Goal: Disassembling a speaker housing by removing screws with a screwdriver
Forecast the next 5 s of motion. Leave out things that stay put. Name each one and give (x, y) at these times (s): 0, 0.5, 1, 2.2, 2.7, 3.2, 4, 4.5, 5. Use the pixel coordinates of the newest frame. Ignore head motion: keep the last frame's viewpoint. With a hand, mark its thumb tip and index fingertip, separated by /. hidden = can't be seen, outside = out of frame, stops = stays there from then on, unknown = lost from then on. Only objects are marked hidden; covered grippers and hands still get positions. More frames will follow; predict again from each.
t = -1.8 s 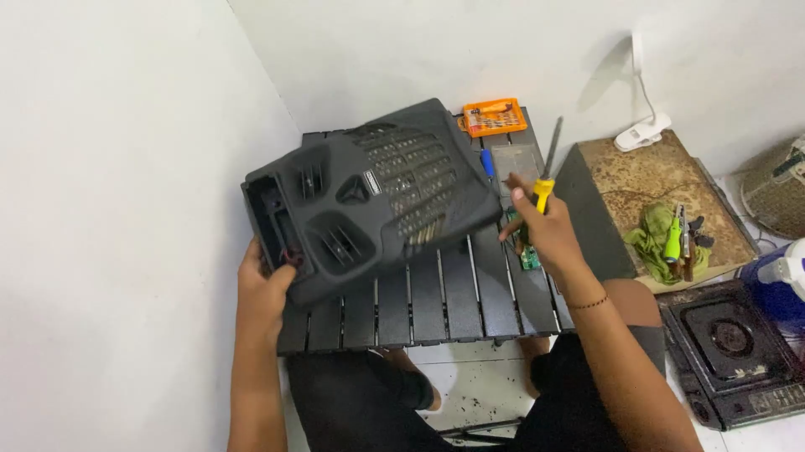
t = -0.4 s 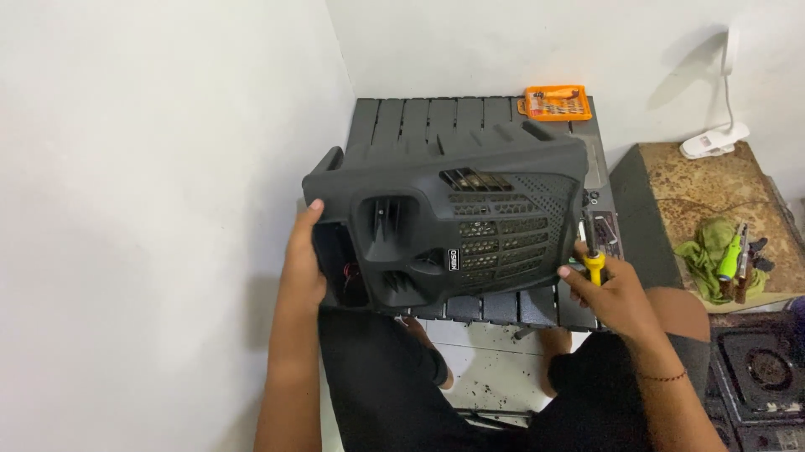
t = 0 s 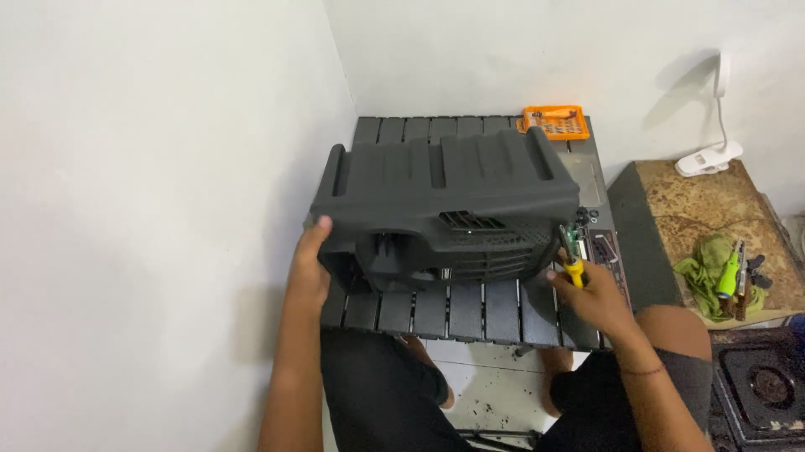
black plastic speaker housing: (445, 211) (444, 205) (439, 241) (440, 237) (440, 229) stops
yellow and black screwdriver: (575, 269) (615, 207) (607, 296) (625, 326) (603, 351) (576, 334) (551, 305) stops
left hand: (325, 213)/(338, 207) (341, 191)/(356, 197) (337, 281)/(324, 239) (373, 322)/(299, 264) (492, 303)/(483, 214) (484, 302)/(471, 224) (482, 302)/(473, 230) (475, 303)/(478, 231) (475, 304)/(475, 228)
right hand: (551, 278)/(557, 276) (577, 207)/(560, 189) (571, 283)/(569, 261) (594, 307)/(579, 298) (616, 382)/(613, 353) (591, 352)/(597, 333) (526, 316)/(578, 308) (531, 328)/(533, 313) (524, 307)/(586, 317)

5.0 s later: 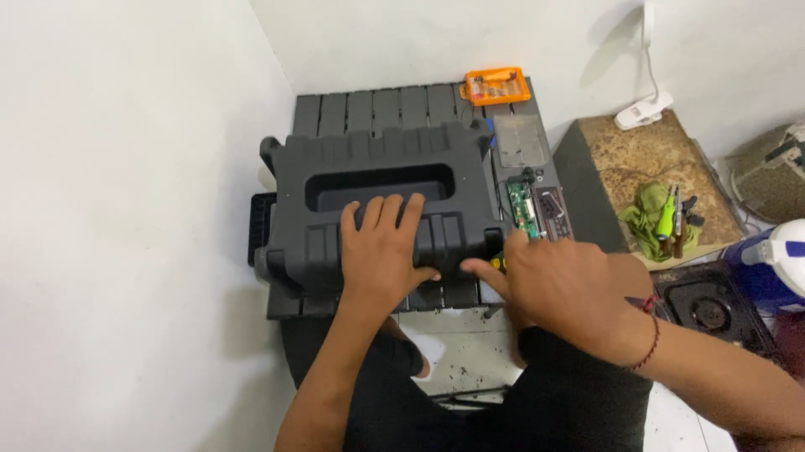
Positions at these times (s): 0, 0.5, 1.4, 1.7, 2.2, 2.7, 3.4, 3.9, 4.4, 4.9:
right hand: (472, 272)/(532, 274) (490, 286)/(503, 256) (505, 283)/(511, 270) (486, 278)/(545, 279) (502, 286)/(495, 257) (473, 277)/(541, 267) (467, 279)/(523, 224) (492, 280)/(521, 255) (472, 272)/(546, 282) (493, 278)/(513, 255)

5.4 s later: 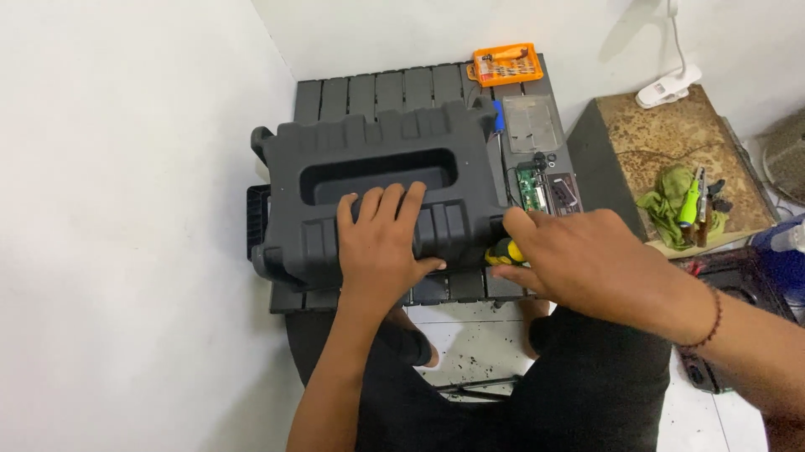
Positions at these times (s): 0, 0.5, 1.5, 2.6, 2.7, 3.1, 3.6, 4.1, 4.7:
left hand: (441, 264)/(417, 189) (440, 264)/(416, 190) (441, 263)/(416, 189) (440, 264)/(416, 192) (440, 263)/(417, 192) (450, 266)/(421, 184) (499, 267)/(504, 241) (509, 271)/(507, 234) (501, 275)/(504, 248)
right hand: (495, 274)/(535, 246) (468, 263)/(551, 266) (486, 272)/(533, 247) (503, 278)/(508, 240) (479, 279)/(527, 227) (499, 265)/(530, 261) (490, 283)/(526, 226) (500, 264)/(503, 234) (499, 264)/(503, 249)

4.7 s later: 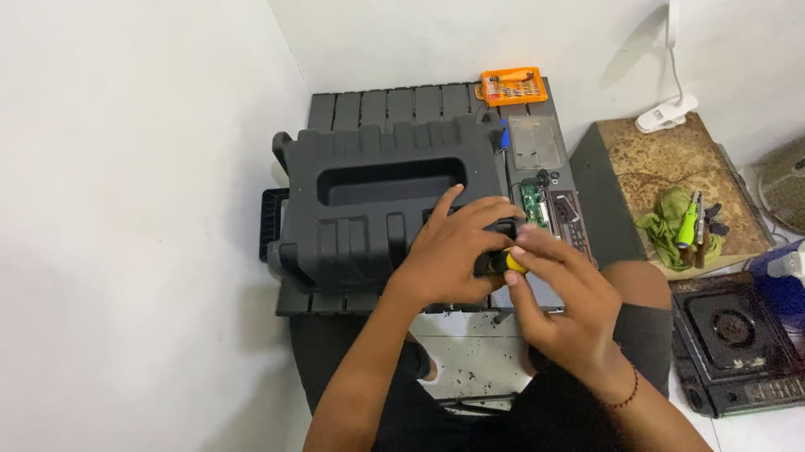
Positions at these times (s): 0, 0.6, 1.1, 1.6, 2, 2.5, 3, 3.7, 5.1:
right hand: (506, 267)/(510, 253) (496, 279)/(531, 246) (513, 269)/(515, 251) (514, 263)/(527, 246) (513, 265)/(514, 251) (513, 264)/(518, 250) (513, 263)/(523, 250) (512, 267)/(538, 255) (509, 268)/(523, 240)

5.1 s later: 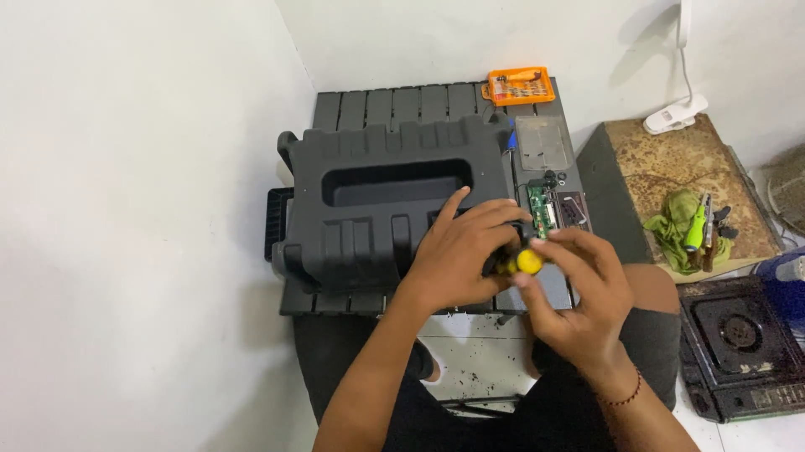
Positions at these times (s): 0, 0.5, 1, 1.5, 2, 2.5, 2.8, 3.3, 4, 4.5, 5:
yellow and black screwdriver: (519, 262) (516, 264) (517, 266) (514, 266) (511, 257) (510, 252) (503, 237) (436, 194) (469, 205) stops
left hand: (513, 280)/(514, 253) (523, 287)/(521, 248) (513, 284)/(515, 253) (518, 287)/(516, 255) (523, 281)/(509, 257) (531, 281)/(516, 242) (524, 261)/(521, 225) (453, 180)/(458, 200) (479, 206)/(488, 203) stops
right hand: (517, 268)/(532, 240) (516, 274)/(537, 255) (542, 269)/(529, 246) (514, 280)/(530, 250) (505, 288)/(508, 285) (497, 282)/(497, 283) (502, 281)/(500, 278) (578, 179)/(577, 170) (566, 154)/(552, 154) (553, 154)/(533, 153) (554, 153)/(537, 155)

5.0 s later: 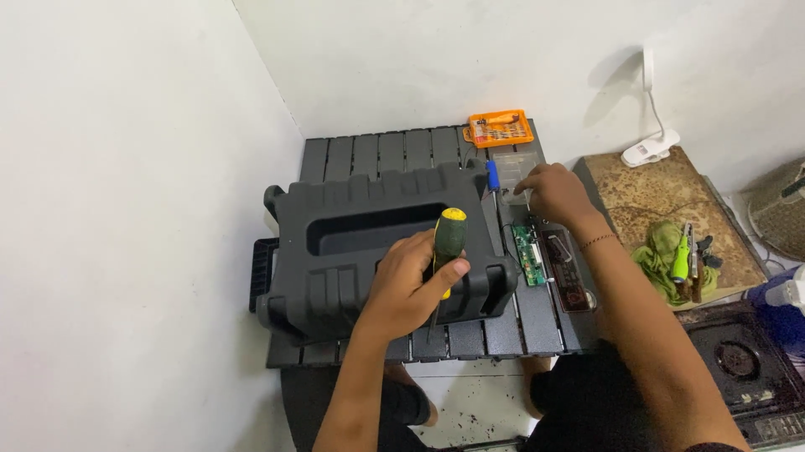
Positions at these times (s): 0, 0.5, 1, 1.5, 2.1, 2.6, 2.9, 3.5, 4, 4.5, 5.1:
yellow and black screwdriver: (447, 257) (440, 254) (458, 381) (409, 327) (394, 321) (385, 320) (384, 315) (387, 319) (389, 315) (388, 317) (378, 317)
left hand: (460, 260)/(468, 257) (454, 260)/(453, 269) (457, 410)/(433, 368) (325, 338)/(278, 308) (319, 338)/(283, 308) (304, 332)/(285, 306) (307, 330)/(286, 303) (299, 352)/(270, 328) (394, 329)/(400, 295) (408, 329)/(397, 293) (393, 325)/(391, 289)
right hand: (534, 192)/(517, 194) (522, 209)/(518, 200) (460, 394)/(472, 354) (407, 334)/(412, 305) (385, 328)/(389, 301) (385, 326)/(374, 304) (369, 326)/(365, 309) (371, 343)/(365, 310) (371, 331)/(365, 305) (368, 335)/(358, 300) (371, 329)/(355, 301)

